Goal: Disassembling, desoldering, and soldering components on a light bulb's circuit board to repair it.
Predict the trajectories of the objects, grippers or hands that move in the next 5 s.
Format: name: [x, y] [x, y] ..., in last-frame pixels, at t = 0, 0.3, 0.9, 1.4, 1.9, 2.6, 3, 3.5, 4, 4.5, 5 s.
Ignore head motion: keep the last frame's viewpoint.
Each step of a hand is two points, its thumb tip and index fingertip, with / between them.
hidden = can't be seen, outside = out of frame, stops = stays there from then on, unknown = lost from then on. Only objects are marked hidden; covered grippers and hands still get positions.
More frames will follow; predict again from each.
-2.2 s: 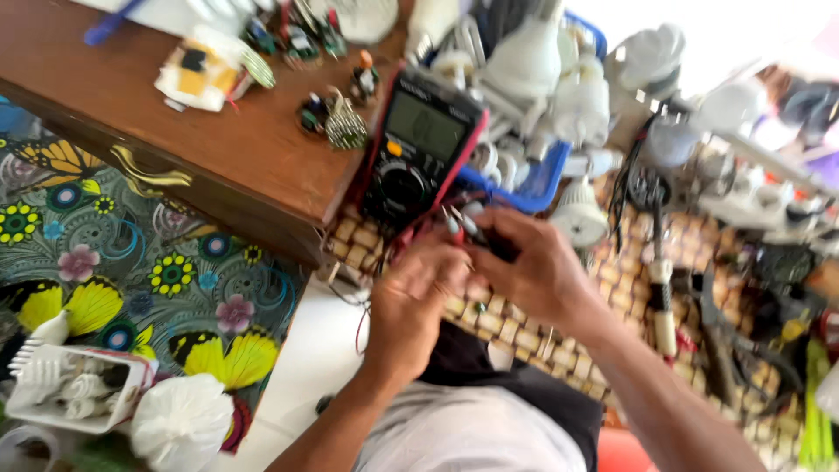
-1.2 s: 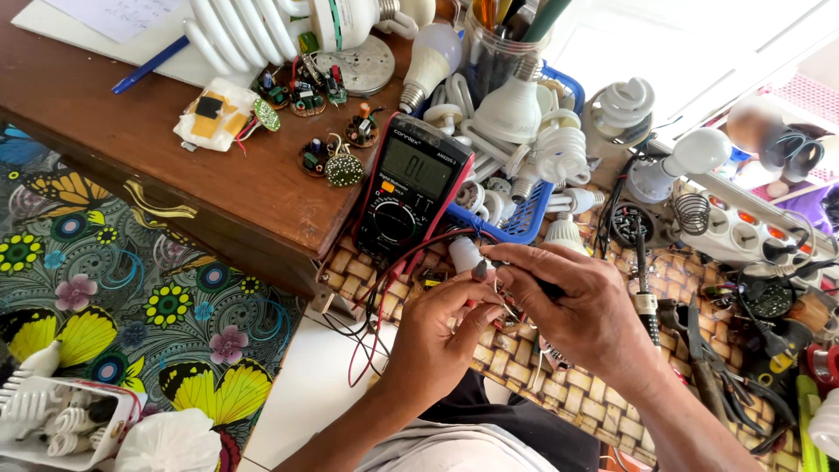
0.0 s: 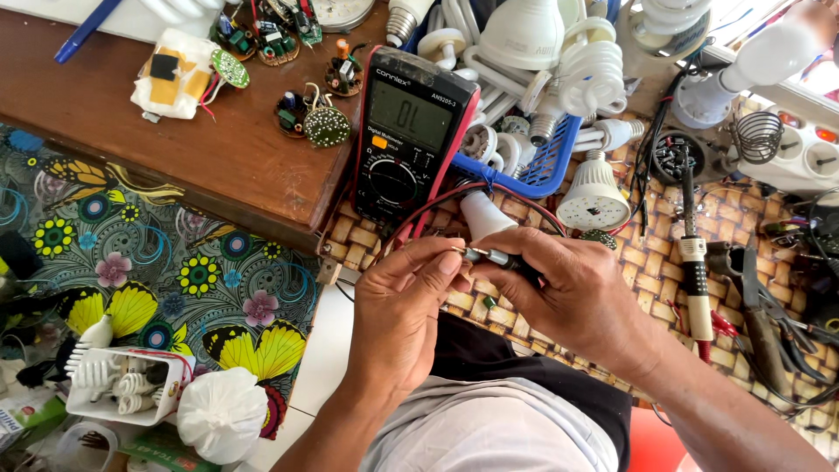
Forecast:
soldering iron: [692, 249] [692, 249] [692, 249] [692, 249] [692, 249] [692, 249] [692, 249] [704, 250] [734, 274] [737, 269] [743, 268]
pair of red and black multimeter probes: [514, 264] [511, 264] [486, 268] [485, 268] [497, 266] [445, 244] [498, 255] stops
tiny electronic component: [467, 254] [466, 256] [456, 251] [455, 253] [448, 257] hidden hidden hidden hidden hidden hidden
left hand: [453, 260]/[454, 241] [453, 264]/[452, 249] [443, 250]/[449, 250] [445, 252]/[451, 251] [432, 257]/[433, 253] [386, 249]/[391, 250] [417, 244]/[421, 242] [691, 223]/[685, 215] [737, 197]/[738, 195] [667, 178]/[671, 177] [704, 170]/[704, 166]
right hand: [481, 279]/[486, 245] [477, 277]/[484, 248] [479, 295]/[467, 252] [478, 289]/[461, 261] [463, 289]/[469, 233] [473, 255]/[471, 259] [594, 283]/[601, 272] [701, 285]/[736, 265] [727, 311]/[768, 281] [731, 306]/[768, 271] [730, 303]/[771, 269]

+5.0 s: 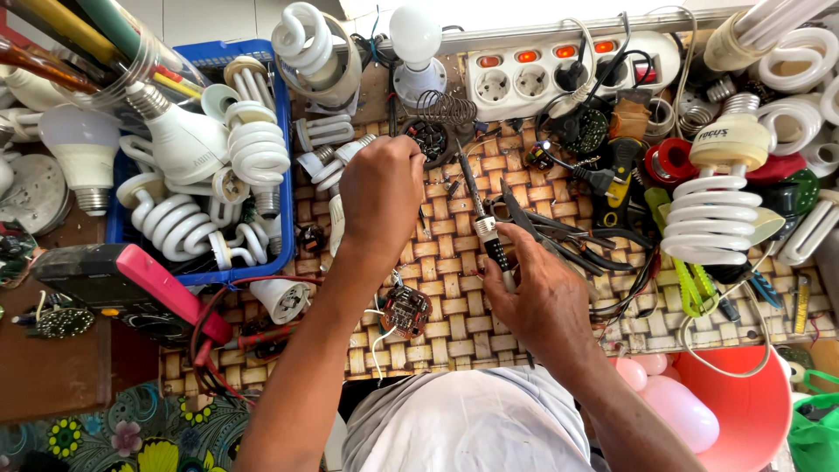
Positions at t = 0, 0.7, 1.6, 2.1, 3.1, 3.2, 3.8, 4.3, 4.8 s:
soldering iron: [486, 228] [473, 233] [467, 228] stops
round green circuit board with white wires: [406, 309] [406, 309] [406, 309] [406, 309] [417, 319] [424, 315] [422, 323] [421, 315] [404, 310]
left hand: [418, 160]/[415, 158] [356, 268]/[357, 259] [349, 328]/[358, 316] [368, 323]/[374, 310] [376, 325]/[365, 296] [377, 328]/[354, 279] [386, 336]/[383, 313] [366, 334]/[336, 290] [412, 341]/[364, 294]
right hand: [492, 262]/[499, 222] [476, 268]/[481, 229] [476, 258]/[479, 228] [407, 341]/[416, 296] [430, 329]/[420, 309] [434, 323]/[424, 312] [431, 317]/[428, 344] [442, 309]/[424, 310] [421, 327]/[405, 338]

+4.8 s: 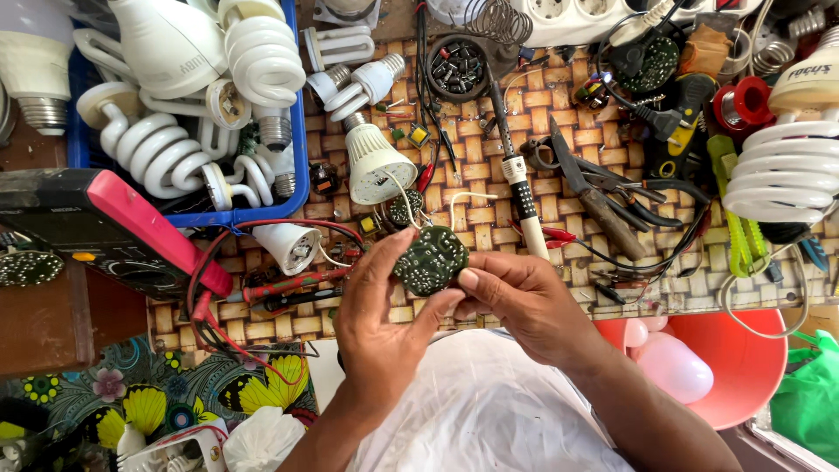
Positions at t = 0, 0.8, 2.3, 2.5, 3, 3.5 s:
soldering iron: [514, 169] [537, 227] [498, 289] [501, 288] stops
round green circuit board with white wires: [431, 260] [373, 256] [383, 260] [385, 261] [393, 261] [397, 260]
left hand: [454, 294]/[401, 239] [393, 282]/[344, 233] [411, 298]/[355, 240] [412, 298]/[360, 239] [411, 296]/[369, 235] [408, 293]/[371, 233]
right hand: [464, 279]/[441, 290] [539, 243]/[543, 209] [494, 307]/[506, 278] [495, 310]/[508, 278] [504, 306]/[511, 277] [507, 303]/[515, 278]

